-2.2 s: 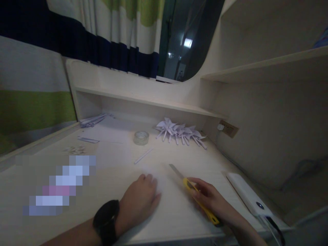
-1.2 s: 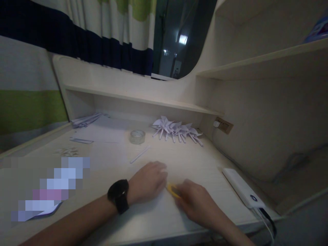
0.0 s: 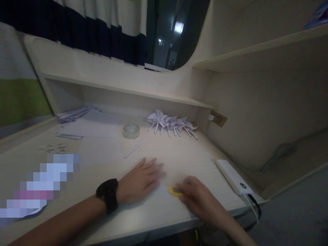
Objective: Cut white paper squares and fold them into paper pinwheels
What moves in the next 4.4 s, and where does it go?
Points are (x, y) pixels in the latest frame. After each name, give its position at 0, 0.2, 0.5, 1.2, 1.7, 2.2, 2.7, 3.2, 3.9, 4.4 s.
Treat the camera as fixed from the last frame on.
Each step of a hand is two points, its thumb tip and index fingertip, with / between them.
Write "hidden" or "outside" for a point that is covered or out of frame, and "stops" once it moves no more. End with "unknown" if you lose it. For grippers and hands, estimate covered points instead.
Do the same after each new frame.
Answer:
yellow utility knife: (179, 193) (181, 194) (182, 196) (182, 196) (182, 198) (180, 199) (181, 200) (180, 198) (193, 186) (191, 168)
white paper square: (156, 187) (157, 187) (158, 188) (158, 190) (158, 191) (156, 189) (156, 190) (154, 188) (151, 185) (149, 179)
right hand: (184, 197)/(177, 193) (185, 198)/(178, 194) (187, 200)/(178, 194) (187, 202)/(179, 196) (187, 204)/(179, 199) (187, 204)/(178, 198) (187, 205)/(178, 199) (186, 199)/(177, 196) (196, 187)/(188, 186) (191, 169)/(185, 166)

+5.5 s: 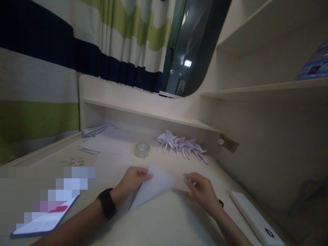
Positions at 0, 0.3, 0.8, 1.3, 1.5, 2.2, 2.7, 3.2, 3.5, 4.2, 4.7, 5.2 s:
white paper square: (153, 184) (148, 189) (147, 189) (155, 175) (156, 171) (154, 180) (154, 196) (154, 195) (154, 200) (155, 206) (152, 214) (147, 218)
left hand: (155, 175)/(153, 180) (155, 174)/(157, 180) (157, 178)/(163, 173) (154, 174)/(158, 169) (151, 169)/(156, 169) (145, 170)/(143, 165) (142, 186)/(137, 187) (138, 191)/(136, 189) (138, 187)/(142, 187) (148, 181)/(151, 177) (154, 197)/(155, 198) (152, 199)/(150, 201)
right hand: (185, 181)/(181, 177) (156, 175)/(152, 172) (158, 175)/(157, 176) (160, 173)/(159, 163) (160, 174)/(160, 162) (172, 180)/(173, 165) (172, 194)/(170, 190) (174, 196)/(171, 187) (176, 194)/(175, 190) (166, 203)/(166, 200) (163, 201)/(164, 200) (165, 204)/(166, 205)

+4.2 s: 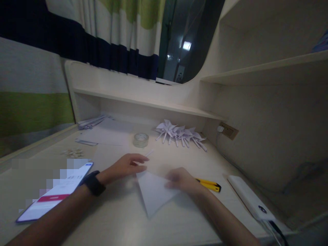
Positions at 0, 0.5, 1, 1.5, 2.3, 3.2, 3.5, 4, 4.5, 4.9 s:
yellow utility knife: (205, 184) (205, 184) (205, 184) (205, 184) (198, 182) (194, 201) (192, 195) (188, 197) stops
white paper square: (155, 191) (152, 198) (148, 202) (160, 187) (159, 187) (157, 192) (157, 192) (156, 195) (153, 195) (152, 196)
left hand: (147, 169)/(150, 165) (154, 183)/(155, 184) (152, 185)/(151, 187) (160, 201)/(161, 178) (160, 188)/(164, 186) (161, 182)/(162, 184) (161, 187)/(164, 187) (157, 203)/(166, 193) (155, 211)/(164, 191) (160, 205)/(164, 192)
right hand: (165, 188)/(166, 185) (163, 186)/(163, 185) (165, 188)/(166, 190) (171, 182)/(176, 187) (196, 182)/(193, 179) (200, 209)/(185, 198) (196, 202)/(180, 193) (193, 209)/(180, 201) (194, 207)/(181, 199) (194, 206)/(181, 197)

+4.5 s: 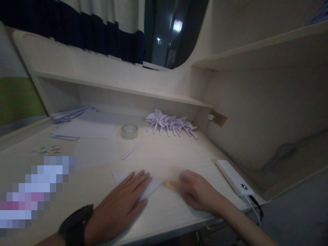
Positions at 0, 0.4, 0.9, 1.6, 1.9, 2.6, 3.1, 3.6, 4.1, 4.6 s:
yellow utility knife: (175, 186) (175, 186) (176, 185) (173, 193) (174, 192) (175, 192) (177, 190) (174, 190) stops
white paper square: (142, 186) (141, 187) (136, 203) (134, 206) (135, 206) (137, 204) (145, 193) stops
left hand: (145, 201)/(154, 180) (150, 194)/(154, 182) (156, 181)/(155, 186) (159, 186)/(159, 189) (157, 185)/(159, 186) (154, 185)/(151, 191) (144, 189)/(153, 176) (142, 194)/(150, 176) stops
right hand: (184, 192)/(171, 186) (184, 191)/(172, 184) (184, 190)/(172, 179) (176, 195)/(165, 184) (177, 195)/(167, 183) (177, 196)/(167, 184) (178, 192)/(172, 185) (176, 192)/(175, 192) stops

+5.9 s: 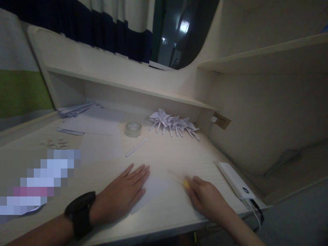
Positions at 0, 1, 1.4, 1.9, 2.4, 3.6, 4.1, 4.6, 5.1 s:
yellow utility knife: (189, 187) (201, 187) (198, 187) (190, 184) (182, 185) (176, 182) stops
white paper square: (148, 190) (138, 205) (142, 205) (155, 183) (155, 177) (156, 180) (156, 180) (156, 181) hidden
left hand: (145, 192)/(153, 174) (146, 185)/(148, 180) (139, 205)/(159, 197) (154, 169)/(156, 171) (149, 167)/(155, 168) (154, 184)/(162, 172) stops
right hand: (189, 189)/(186, 184) (192, 186)/(190, 180) (195, 190)/(193, 185) (189, 187)/(185, 184) (183, 189)/(178, 186) (176, 184)/(170, 180) (175, 185)/(170, 181) (175, 186)/(170, 183) (175, 185)/(170, 185)

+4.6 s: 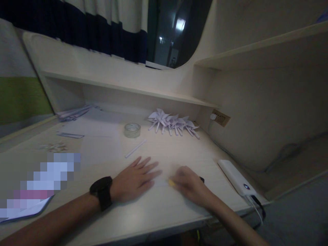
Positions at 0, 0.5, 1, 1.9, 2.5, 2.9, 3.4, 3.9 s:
yellow utility knife: (176, 183) (175, 183) (176, 181) (188, 174) (188, 166) (166, 164) (167, 166) (169, 160)
white paper square: (155, 181) hidden hidden (148, 180) (147, 180) (148, 177) (149, 173) (149, 156)
right hand: (175, 185)/(170, 182) (175, 184)/(170, 184) (174, 185)/(170, 183) (187, 179)/(182, 176) (178, 159)/(177, 162) (152, 160)/(155, 160) (153, 165)/(159, 160) (157, 154)/(165, 153)

